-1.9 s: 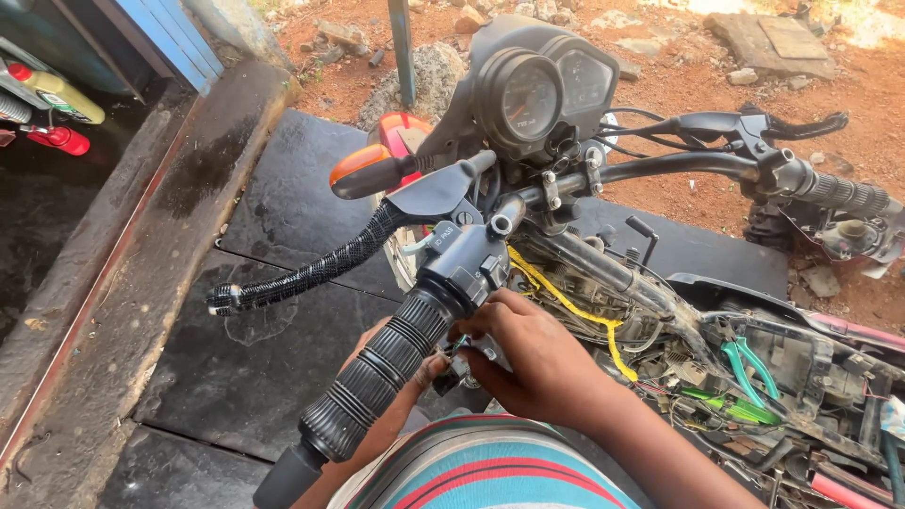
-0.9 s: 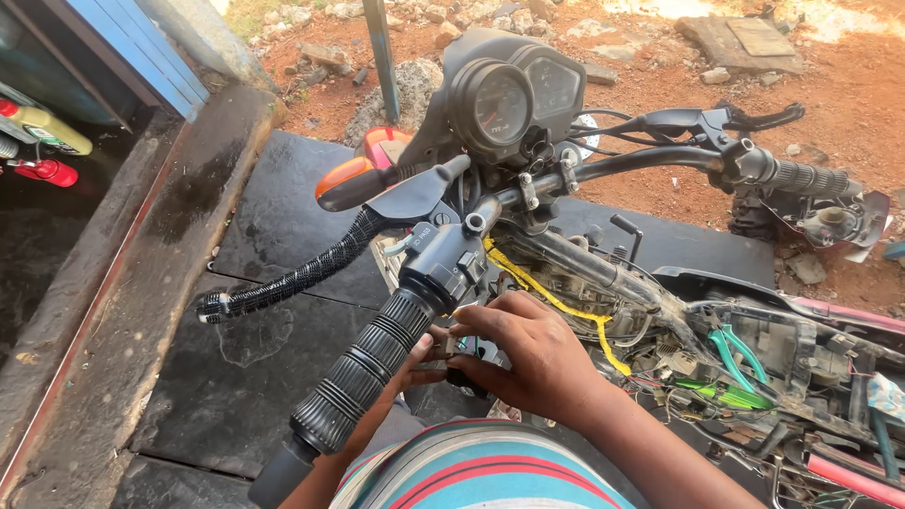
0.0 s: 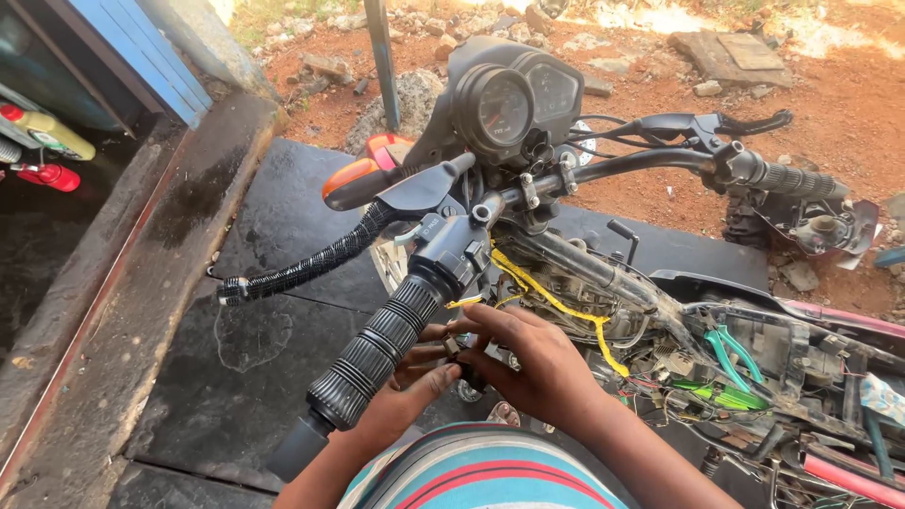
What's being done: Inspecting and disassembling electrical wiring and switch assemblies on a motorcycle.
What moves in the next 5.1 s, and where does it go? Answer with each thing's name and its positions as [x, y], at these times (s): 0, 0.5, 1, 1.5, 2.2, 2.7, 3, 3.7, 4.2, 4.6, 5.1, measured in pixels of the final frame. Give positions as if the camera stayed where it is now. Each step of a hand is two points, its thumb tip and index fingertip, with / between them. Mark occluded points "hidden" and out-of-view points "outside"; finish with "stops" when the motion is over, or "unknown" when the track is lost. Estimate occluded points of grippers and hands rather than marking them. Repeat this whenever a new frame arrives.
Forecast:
black switch assembly with wires: [462, 361] [449, 359] [435, 350] [452, 351] [469, 361] [489, 351] [485, 358] [493, 345] [495, 346] [497, 346] [504, 354]
left hand: [449, 370]/[445, 333] [444, 358]/[444, 336] [427, 358]/[426, 334] [429, 358]/[413, 336] [438, 362]/[433, 347] [460, 360]/[461, 334] [463, 363]/[458, 338] [477, 359]/[468, 336] [479, 359]/[476, 335] [471, 356]/[478, 329] [486, 353]/[486, 348]
right hand: [468, 363]/[464, 308] [461, 356]/[470, 307] [465, 342]/[477, 304] [475, 345]/[481, 321] [495, 329]/[464, 335] [514, 313]/[483, 331] [506, 320]/[482, 320] [517, 321]/[486, 312] [526, 320]/[488, 302] [523, 323]/[484, 306] [522, 319]/[478, 324]

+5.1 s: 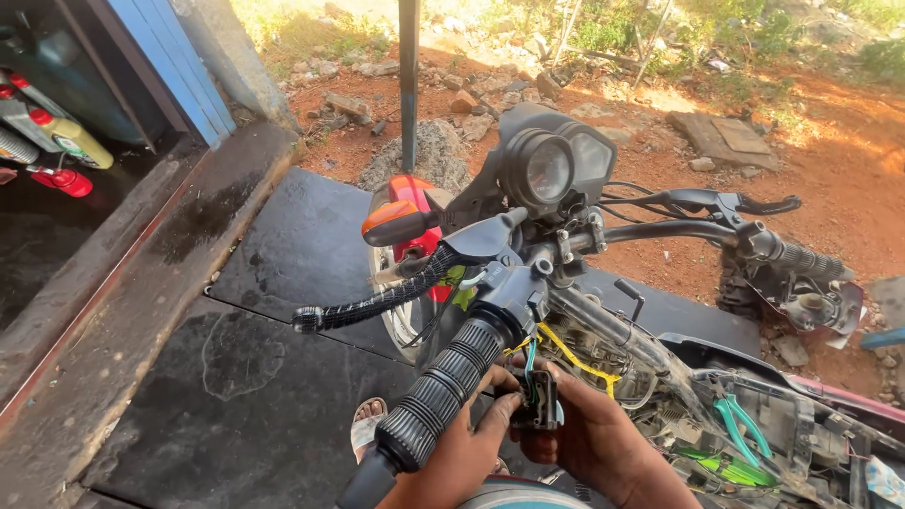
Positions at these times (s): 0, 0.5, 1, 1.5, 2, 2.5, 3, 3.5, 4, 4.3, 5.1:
black switch assembly with wires: [536, 400] [541, 401] [540, 400] [531, 400] [516, 408] [514, 404] [513, 403] [510, 403] [513, 399] stops
left hand: [520, 398]/[519, 392] [513, 415]/[518, 388] [514, 429]/[523, 396] [507, 409]/[503, 401] [494, 429]/[498, 416] [496, 425]/[494, 385] [491, 422]/[495, 388] [481, 427]/[482, 395] [492, 418]/[494, 385] [489, 411]/[493, 381] [490, 419]/[501, 381]
right hand: [557, 367]/[510, 367] [552, 364]/[523, 373] [552, 365]/[523, 365] [541, 366]/[508, 357] [534, 376]/[498, 354] [536, 373]/[498, 350] [529, 369]/[493, 356] [529, 366]/[497, 361] [531, 363]/[499, 356] [532, 361]/[500, 356] [528, 357]/[501, 337]

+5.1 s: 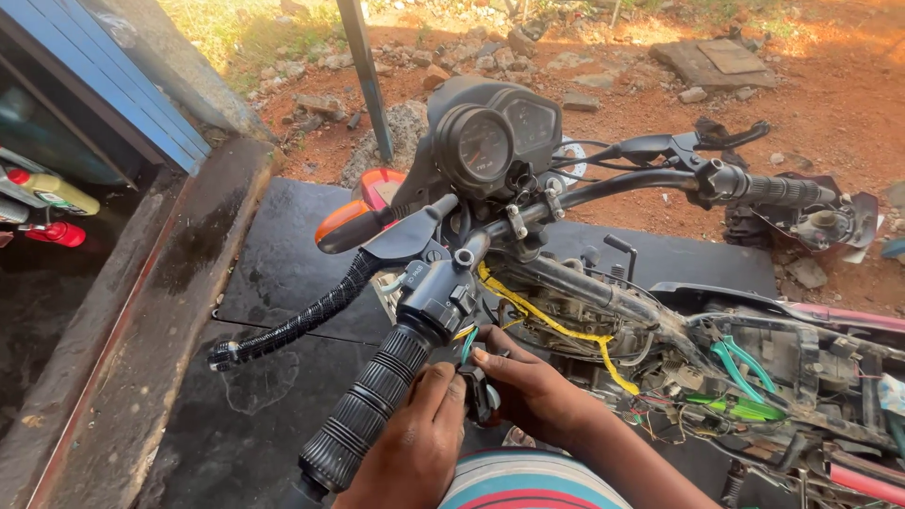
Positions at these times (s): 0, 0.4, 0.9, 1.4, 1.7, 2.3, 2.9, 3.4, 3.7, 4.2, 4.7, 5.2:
black switch assembly with wires: [478, 394] [484, 385] [481, 396] [480, 399] [479, 403] [478, 409] [475, 413] [472, 424] [474, 421] [478, 418] [482, 415] [486, 413]
left hand: [455, 419]/[461, 379] [453, 420]/[459, 369] [479, 399]/[457, 358] [479, 405]/[468, 360] [475, 403]/[449, 379] [478, 401]/[441, 366] [457, 406]/[441, 375] [458, 418]/[445, 377] [457, 426]/[448, 377] [453, 429]/[449, 372] [461, 394]/[445, 357] [456, 401]/[451, 356]
right hand: [483, 351]/[459, 333] [499, 350]/[469, 337] [498, 363]/[456, 346] [492, 369]/[459, 336] [489, 369]/[457, 338] [492, 374]/[459, 337] [493, 371]/[464, 349] [483, 380]/[458, 369] [488, 375]/[463, 362] [482, 372]/[456, 358] [476, 382]/[456, 356] [497, 369]/[467, 362]

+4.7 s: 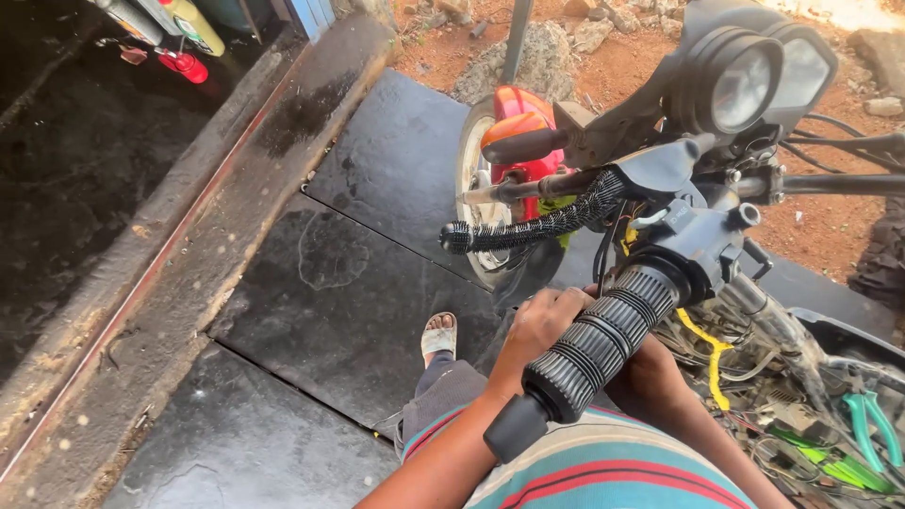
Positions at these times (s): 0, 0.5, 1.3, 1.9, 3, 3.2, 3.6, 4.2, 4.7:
black switch assembly with wires: [624, 368] [625, 367] [635, 355] [600, 346] [592, 333] [600, 331] [625, 351] [628, 344] [642, 373]
left hand: [601, 341]/[594, 300] [584, 345]/[593, 301] [622, 353]/[621, 333] [584, 348]/[589, 325] [567, 334]/[558, 313] [581, 332]/[583, 305] [609, 340]/[607, 313] [599, 298]/[601, 284] [609, 344]/[607, 294]
right hand: [609, 335]/[587, 302] [642, 330]/[602, 312] [655, 319]/[608, 312] [631, 321]/[598, 310] [602, 305]/[579, 305] [642, 307]/[617, 281] [649, 361]/[632, 315] [687, 402]/[654, 369] [672, 399]/[655, 321]

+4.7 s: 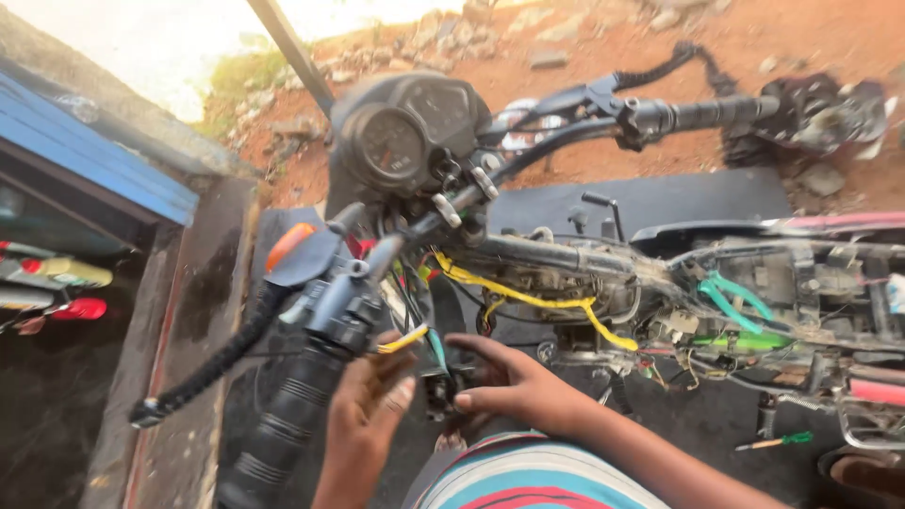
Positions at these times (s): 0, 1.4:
black switch assembly with wires: [443, 393] [409, 394]
left hand: [402, 385]/[390, 341] [419, 419]/[417, 367]
right hand: [462, 407]/[447, 338] [451, 484]/[465, 453]

